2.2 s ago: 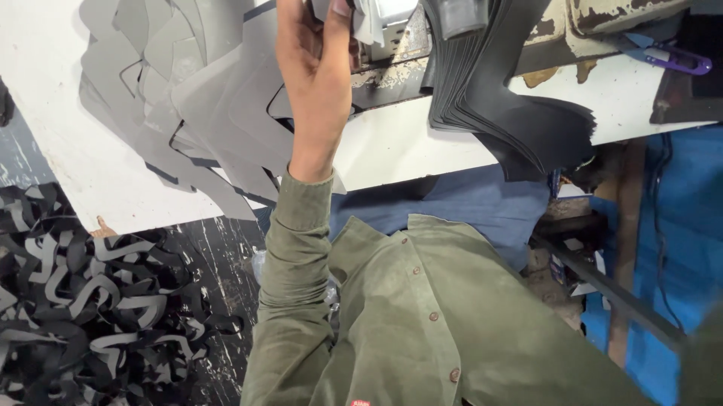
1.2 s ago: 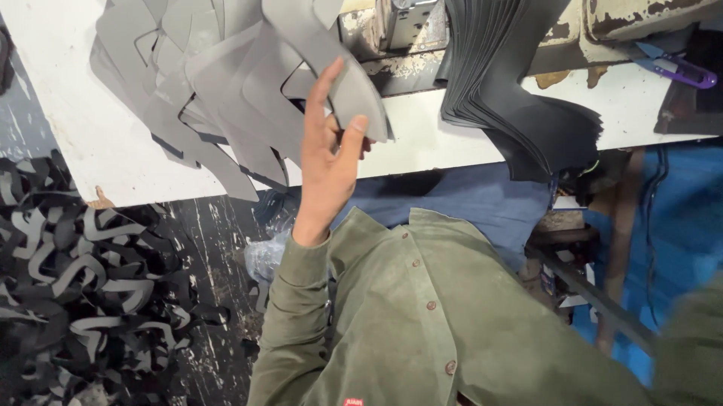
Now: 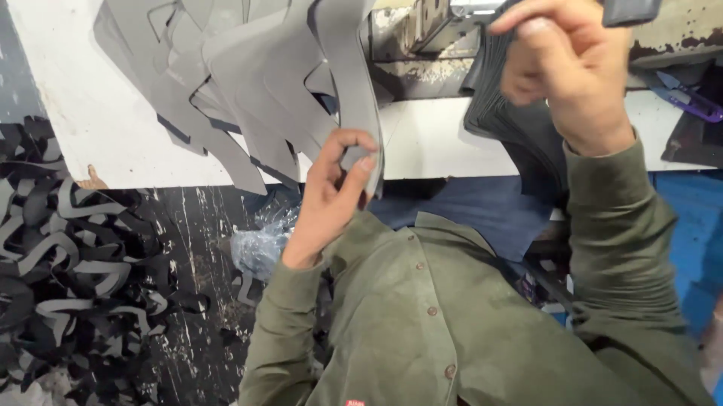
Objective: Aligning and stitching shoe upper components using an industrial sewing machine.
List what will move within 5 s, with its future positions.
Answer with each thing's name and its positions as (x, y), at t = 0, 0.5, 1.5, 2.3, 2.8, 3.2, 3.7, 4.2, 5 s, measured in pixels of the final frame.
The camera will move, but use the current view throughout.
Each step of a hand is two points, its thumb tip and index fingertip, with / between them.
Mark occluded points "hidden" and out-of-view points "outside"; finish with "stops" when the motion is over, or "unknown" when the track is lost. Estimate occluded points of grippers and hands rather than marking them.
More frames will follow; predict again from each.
purple thread snips: (685, 97) (685, 97) (685, 97) (664, 86) (657, 91) (649, 96) (563, 104) (469, 112) (444, 77)
grey and black layered shoe piece: (354, 85) (401, 190) stops
left hand: (371, 168)/(373, 154) (351, 251)/(363, 225) outside (470, 201)/(494, 180) outside outside (377, 92)/(379, 49) (483, 116)/(467, 65) (456, 61)/(458, 34)
right hand: (538, 21)/(517, 21) (492, 0)/(494, 1) (453, 44)/(454, 40) (659, 118)/(667, 101) (664, 120)/(667, 115) (682, 93)/(682, 91) (523, 54)/(547, 8) (485, 98)/(482, 88) (523, 52)/(536, 11)

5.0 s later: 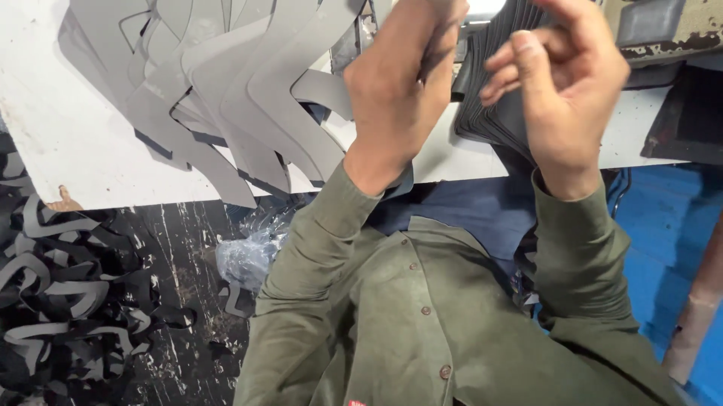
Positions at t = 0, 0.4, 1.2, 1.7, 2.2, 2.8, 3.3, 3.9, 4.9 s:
purple thread snips: (442, 62) (429, 42) (449, 29) (447, 55) hidden hidden hidden (612, 103) (608, 106)
grey and black layered shoe piece: (403, 180) (403, 180) (403, 180) (403, 180) (403, 180) (403, 180) (403, 180) (403, 180) (379, 130)
left hand: (455, 45)/(460, 14) (449, 15)/outside (454, 20)/outside (443, 43)/outside outside (409, 60)/(413, 26) (546, 121)/(559, 71) (436, 169)/(413, 118) (370, 203)/(355, 176)
right hand: (524, 35)/outside (485, 42)/outside outside/(489, 14) outside/(497, 28) outside/(521, 15) (675, 124)/(671, 126) (477, 177)/(460, 156) (630, 109)/(643, 90) (435, 146)/(394, 130)

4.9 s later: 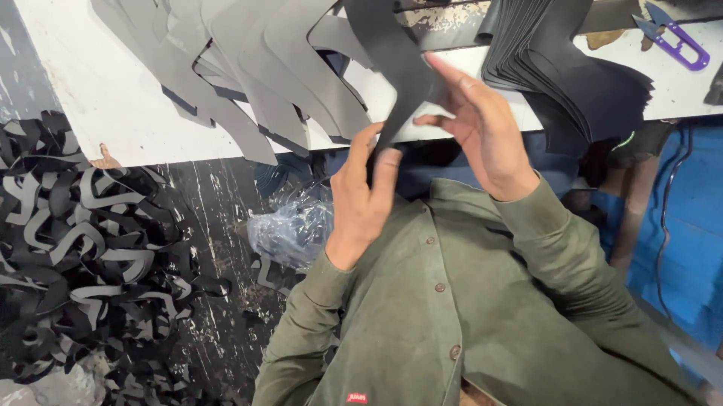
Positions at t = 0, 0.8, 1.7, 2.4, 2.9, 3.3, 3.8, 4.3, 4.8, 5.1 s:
grey and black layered shoe piece: (401, 65) outside outside outside outside outside outside outside outside outside
left hand: (394, 153)/(379, 126) outside outside outside outside outside outside outside outside outside
right hand: (464, 82)/(419, 71) outside outside outside outside outside outside outside outside outside

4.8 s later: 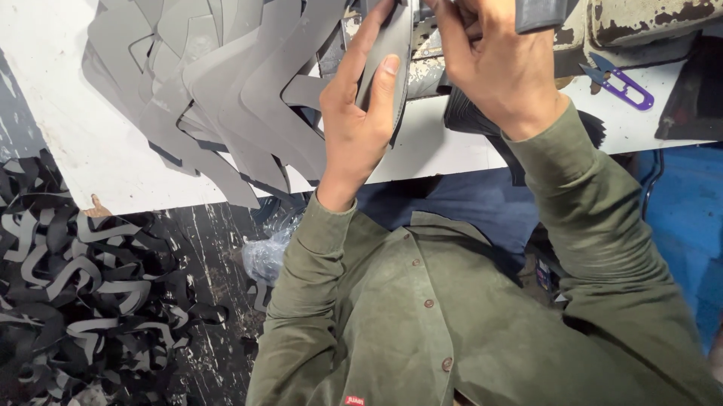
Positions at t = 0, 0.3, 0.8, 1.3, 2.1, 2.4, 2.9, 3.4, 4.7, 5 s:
grey and black layered shoe piece: (390, 47) (387, 37) (388, 45) (384, 31) (402, 11) (398, 10) hidden hidden hidden hidden
grey curved shoe piece: hidden hidden hidden hidden hidden hidden (267, 82) (268, 92) (263, 120) (247, 123)
black curved shoe piece: hidden hidden hidden hidden (589, 139) (589, 139) (589, 139) (499, 143) (523, 204) (475, 177)
left hand: (392, 63)/(379, 16) (387, 52)/(371, 14) (387, 76)/(379, 27) (375, 55)/(372, 12) outside outside/(377, 4) (284, 123)/(263, 115) (281, 124)/(261, 114) (269, 138)/(256, 133) (254, 144)/(240, 137)
right hand: (441, 9)/outside outside outside/(532, 4) (488, 4)/(477, 16) (453, 20)/(465, 21) (445, 19)/(460, 7) (499, 103)/(526, 89) (520, 117)/(521, 118) (546, 141)/(547, 135) (511, 121)/(516, 121)

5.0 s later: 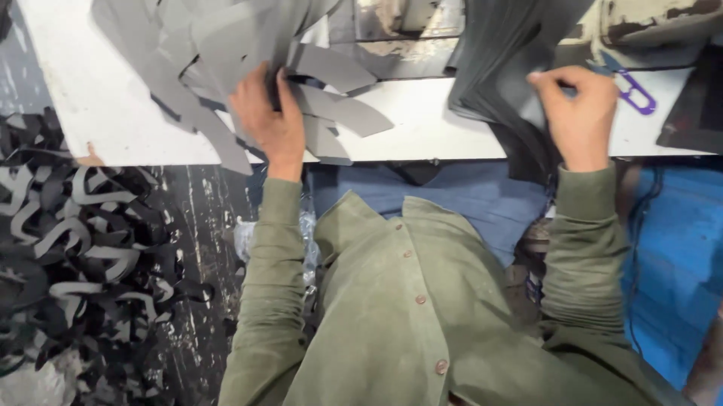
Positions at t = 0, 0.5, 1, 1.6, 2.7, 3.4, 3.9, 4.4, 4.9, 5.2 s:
grey curved shoe piece: (277, 51) (314, 96) (329, 126) (384, 35) (382, 20) outside outside outside outside outside
black curved shoe piece: (520, 85) (253, 56) (167, 64) outside outside outside hidden hidden hidden hidden
left hand: (280, 75)/(267, 65) (295, 106)/(298, 93) (286, 49)/(330, 44) outside outside outside outside outside outside outside
right hand: (540, 80)/(544, 82) (391, 103)/(388, 90) (372, 156)/(366, 151) (372, 116)/(371, 115) (403, 23)/(400, 23) outside outside outside outside outside

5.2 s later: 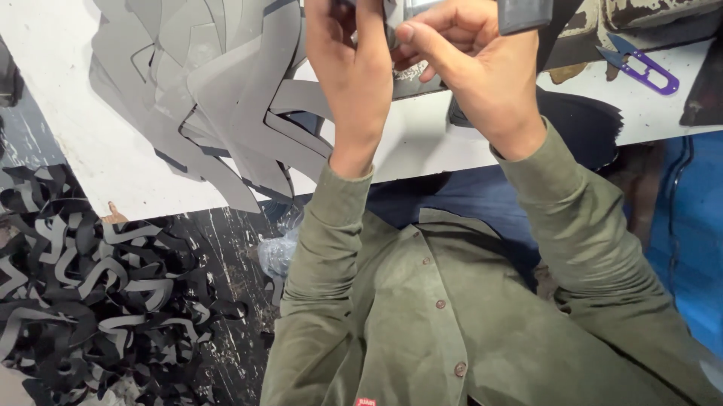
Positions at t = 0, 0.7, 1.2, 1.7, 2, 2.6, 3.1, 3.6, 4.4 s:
grey curved shoe piece: hidden (259, 91) (351, 81) (380, 146) (382, 123) (365, 125) (375, 120) (391, 77) (388, 80)
black curved shoe piece: (571, 118) (532, 72) (361, 159) (351, 214) (341, 95) (336, 59) (378, 174) (355, 105) (383, 153)
left hand: outside/(371, 3) (258, 131)/(232, 123) (359, 144)/(364, 137) (367, 82)/(379, 50) (377, 74)/(373, 47) (383, 50)/outside (376, 25)/(361, 7) (397, 89)/(377, 61) (373, 38)/(359, 5)
right hand: (416, 33)/(409, 35) (553, 63)/(555, 63) (375, 143)/(370, 134) (397, 190)/(392, 184) (372, 186)/(372, 186) (376, 165)/(373, 160) (395, 137)/(394, 132) (423, 58)/(434, 47) (405, 81)/(399, 79)

